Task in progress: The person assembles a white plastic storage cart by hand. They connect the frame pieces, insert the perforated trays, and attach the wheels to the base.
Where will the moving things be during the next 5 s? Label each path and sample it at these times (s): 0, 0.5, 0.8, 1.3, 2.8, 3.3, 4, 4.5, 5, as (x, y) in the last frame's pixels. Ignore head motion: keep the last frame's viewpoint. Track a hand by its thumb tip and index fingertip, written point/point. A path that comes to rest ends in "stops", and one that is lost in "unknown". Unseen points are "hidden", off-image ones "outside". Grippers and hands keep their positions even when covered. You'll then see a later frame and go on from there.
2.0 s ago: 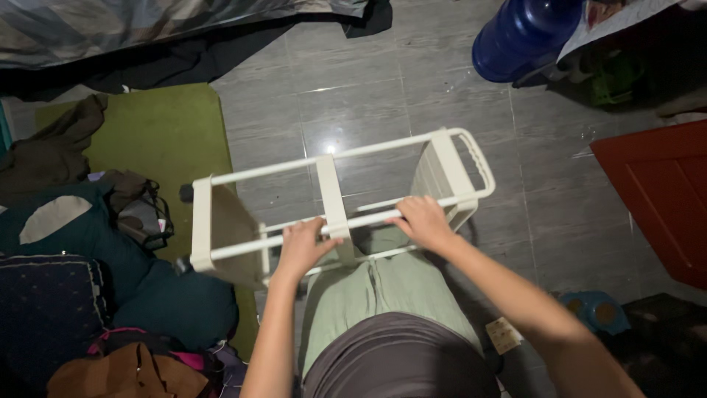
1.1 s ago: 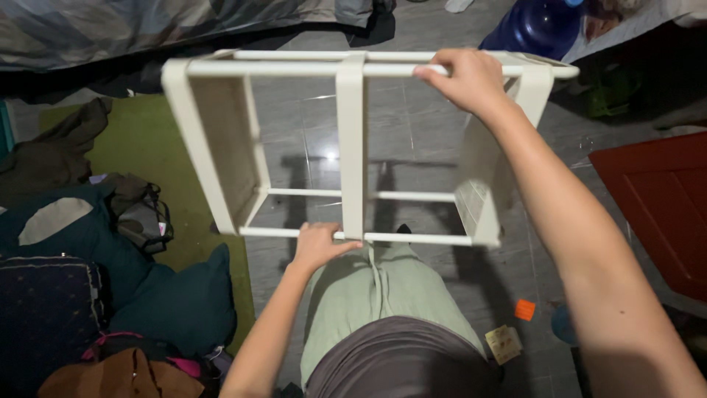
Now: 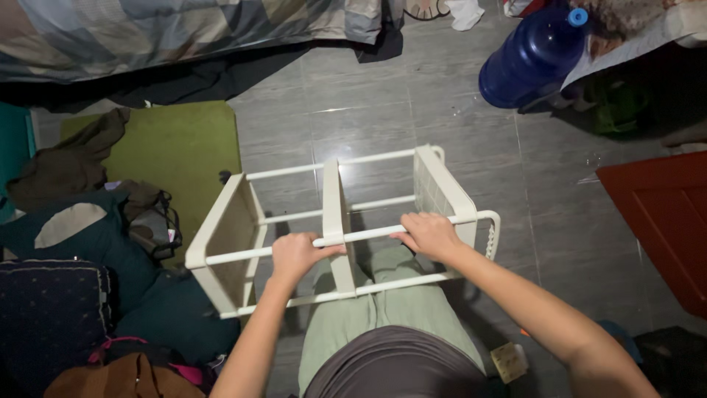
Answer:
white plastic three-tier storage cart: (337, 230) (336, 251) (334, 252) (330, 238) (321, 214) (331, 261) (328, 238) (339, 245) (338, 246)
left hand: (345, 254)/(315, 250) (342, 261)/(313, 252) (339, 262)/(311, 255) (338, 257)/(303, 254) (322, 233)/(290, 227) (331, 269)/(293, 257) (339, 265)/(310, 251) (345, 265)/(313, 256) (344, 259)/(314, 252)
right hand: (392, 235)/(411, 229) (391, 244)/(410, 238) (389, 240)/(407, 242) (390, 229)/(408, 232) (376, 210)/(389, 201) (382, 227)/(400, 228) (394, 225)/(406, 229) (385, 242)/(398, 232) (382, 243)/(404, 237)

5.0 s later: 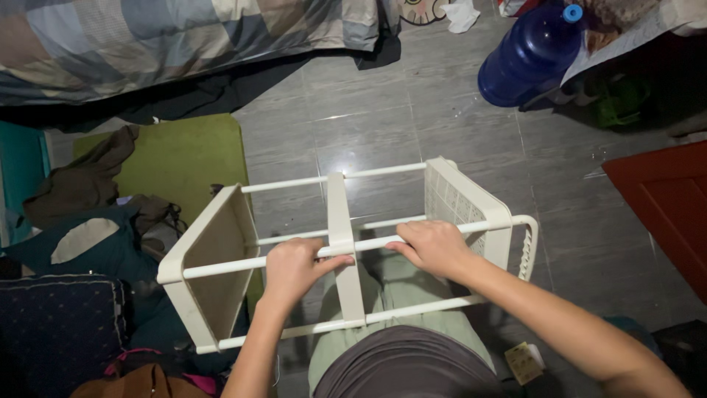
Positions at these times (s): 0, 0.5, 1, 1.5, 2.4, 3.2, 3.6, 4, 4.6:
white plastic three-tier storage cart: (345, 250) (347, 257) (356, 248) (348, 255) (354, 251) (337, 230) (333, 268) (329, 275) (337, 242)
left hand: (351, 263)/(321, 257) (358, 277)/(325, 266) (370, 262)/(342, 246) (359, 260)/(335, 251) (369, 263)/(344, 249) (344, 235)/(322, 229) (341, 253)/(313, 243) (341, 263)/(309, 257) (351, 307)/(321, 264)
right hand: (387, 247)/(410, 241) (389, 249)/(403, 257) (396, 242)/(422, 259) (396, 247)/(418, 238) (405, 239)/(438, 249) (412, 201)/(418, 185) (406, 220)/(420, 215) (407, 229)/(419, 231) (412, 237)/(426, 232)

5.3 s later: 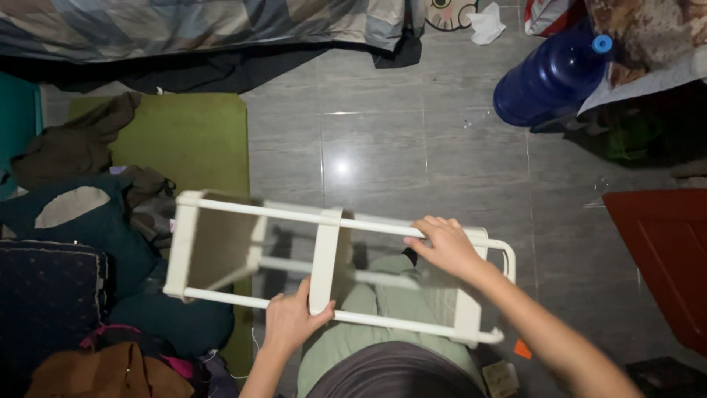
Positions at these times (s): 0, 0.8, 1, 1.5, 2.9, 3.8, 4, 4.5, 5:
white plastic three-tier storage cart: (331, 269) (344, 234) (343, 236) (346, 244) (345, 237) (348, 214) (349, 198) (346, 224) (338, 232)
left hand: (333, 307)/(316, 276) (360, 282)/(335, 227) (360, 274)/(349, 228) (352, 285)/(347, 236) (355, 248)/(348, 217) (357, 249)/(352, 213) (358, 234)/(351, 200) (355, 258)/(342, 227) (347, 266)/(333, 234)
right hand: (407, 244)/(413, 233) (413, 259)/(421, 254) (407, 252)/(416, 249) (402, 275)/(414, 279) (401, 249)/(408, 245) (411, 243)/(417, 233) (416, 217)/(422, 206) (422, 220)/(420, 197) (424, 230)/(425, 207)

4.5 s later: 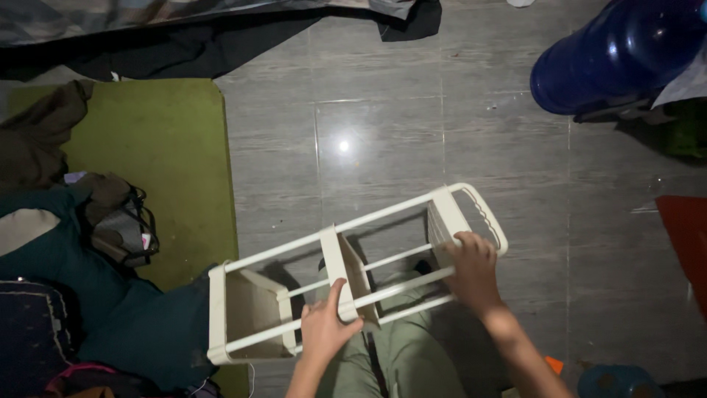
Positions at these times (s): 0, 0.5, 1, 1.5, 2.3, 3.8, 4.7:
white plastic three-tier storage cart: (347, 276) (337, 286) (331, 281) (337, 271) (365, 246) (356, 276) (345, 278)
left hand: (359, 321)/(342, 279) (349, 331)/(331, 287) (347, 328)/(332, 283) (353, 317)/(339, 272) (374, 303)/(365, 257) (366, 327)/(349, 268) (363, 310)/(349, 271)
right hand: (446, 271)/(445, 243) (448, 284)/(449, 254) (444, 286)/(451, 255) (458, 281)/(455, 253) (400, 292)/(410, 284) (407, 322)/(410, 309) (404, 297)/(407, 288)

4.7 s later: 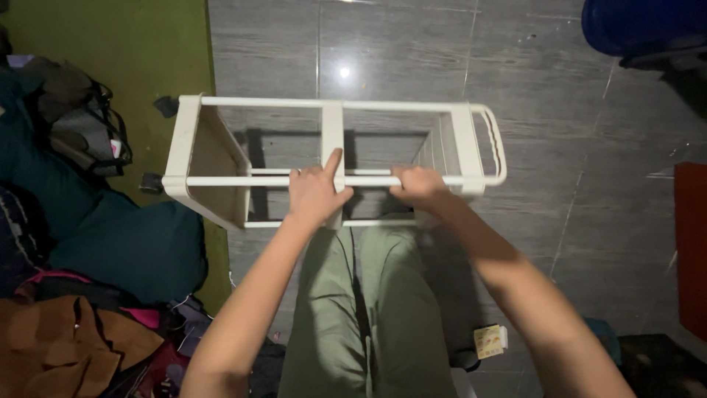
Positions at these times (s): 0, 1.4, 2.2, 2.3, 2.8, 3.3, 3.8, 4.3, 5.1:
white plastic three-tier storage cart: (334, 160) (351, 157) (343, 131) (347, 133) (351, 146) (344, 160) (337, 182) (357, 145) (341, 129)
left hand: (350, 191)/(338, 149) (363, 180)/(351, 133) (354, 158)/(338, 116) (354, 159)/(341, 116) (357, 159)/(347, 122) (354, 165)/(342, 136) (346, 176)/(338, 146) (347, 160)/(327, 123) (336, 180)/(315, 149)
right hand: (394, 187)/(398, 180) (411, 165)/(419, 169) (399, 155)/(409, 152) (400, 155)/(412, 151) (409, 157)/(417, 160) (402, 164)/(407, 161) (379, 185)/(389, 176) (381, 163)/(395, 166) (402, 90)/(417, 119)

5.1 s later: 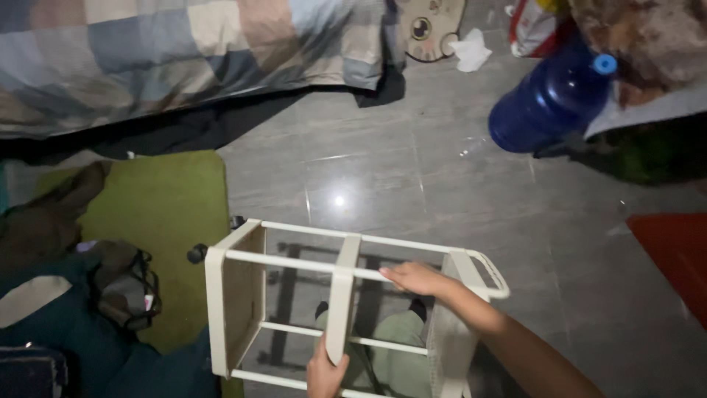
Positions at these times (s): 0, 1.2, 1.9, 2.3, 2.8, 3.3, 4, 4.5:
white plastic three-tier storage cart: (344, 306) (355, 312) (353, 336) (347, 296) (365, 320) (357, 332) (365, 318) (368, 346)
left hand: (346, 351)/(325, 324) (341, 312)/(331, 332) (347, 320)/(333, 338) (347, 335)/(339, 328) (317, 343)/(288, 343) (306, 353)/(272, 350) (340, 347)/(316, 340) (352, 366)/(325, 356)
right hand: (384, 270)/(403, 288) (395, 342)/(408, 337) (404, 328)/(425, 350) (399, 327)/(407, 314) (420, 317)/(436, 309) (413, 330)/(442, 348) (418, 323)/(429, 315) (429, 345)/(436, 342)

